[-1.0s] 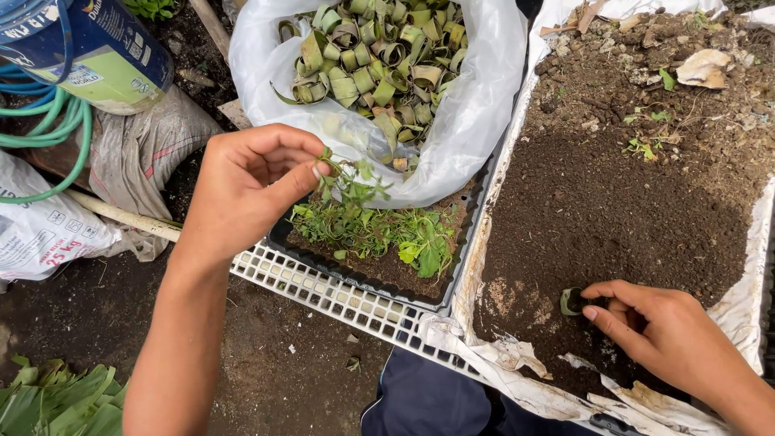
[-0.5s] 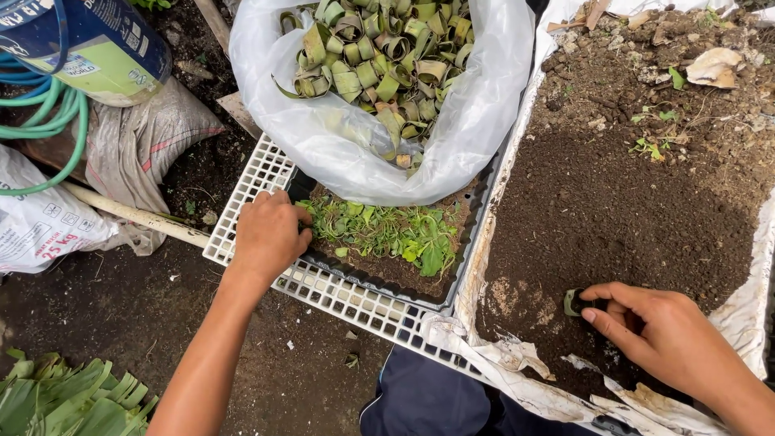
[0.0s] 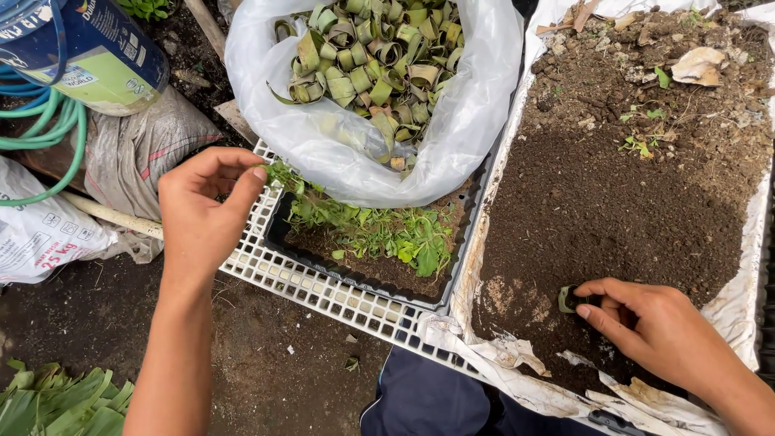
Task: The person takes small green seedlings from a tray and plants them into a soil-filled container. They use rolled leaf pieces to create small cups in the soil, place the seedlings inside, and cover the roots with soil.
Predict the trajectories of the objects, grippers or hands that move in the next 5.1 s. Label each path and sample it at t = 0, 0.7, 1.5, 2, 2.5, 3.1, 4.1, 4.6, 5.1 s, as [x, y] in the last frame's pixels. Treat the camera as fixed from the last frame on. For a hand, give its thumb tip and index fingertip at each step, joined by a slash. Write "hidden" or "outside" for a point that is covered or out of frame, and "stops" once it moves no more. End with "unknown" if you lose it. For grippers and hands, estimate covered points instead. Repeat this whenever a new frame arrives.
clump of green seedlings: [299, 194] [331, 213] [295, 186] [323, 201] [310, 208] stops
thin single seedling: hidden hidden hidden hidden [268, 134] [486, 290] [532, 335] hidden hidden
left hand: [261, 169]/[265, 161] [317, 220]/[324, 204] [279, 191]/[276, 172] [323, 198]/[320, 192] [261, 160]/[257, 152] [504, 298]/[512, 287] [545, 347]/[551, 314] [401, 256]/[400, 240] [402, 247]/[400, 240]
right hand: [583, 314]/[574, 296] [586, 312]/[578, 298] [595, 305]/[593, 296] [570, 300]/[561, 281] [606, 309]/[596, 291] [525, 306]/[528, 280] [551, 345]/[541, 332] [568, 335]/[558, 310] [571, 337]/[561, 313]

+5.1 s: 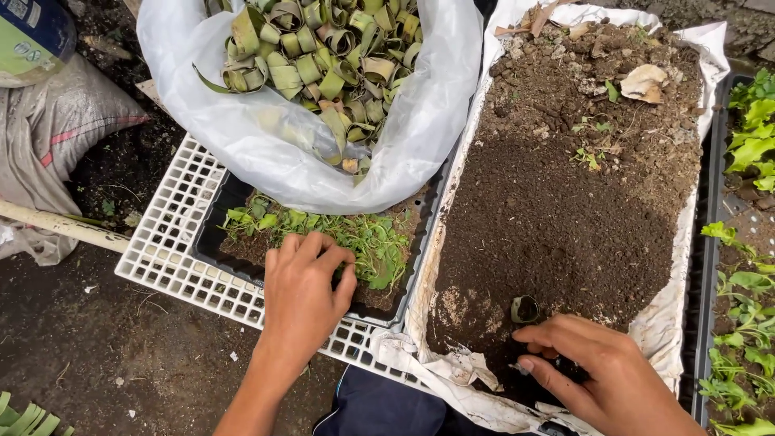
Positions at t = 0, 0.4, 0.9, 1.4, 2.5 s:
small leafy seedling bunch: [344, 266] [316, 271] [359, 276] [377, 271] [392, 271]
left hand: [352, 267]/[350, 258] [317, 270]/[315, 261] [350, 273]/[350, 258] [383, 270]/[386, 260] [370, 274]/[375, 270]
right hand: [523, 365]/[513, 339] [485, 352]/[473, 324] [366, 297]/[374, 274] [400, 270]/[393, 256] [426, 266]/[420, 260]

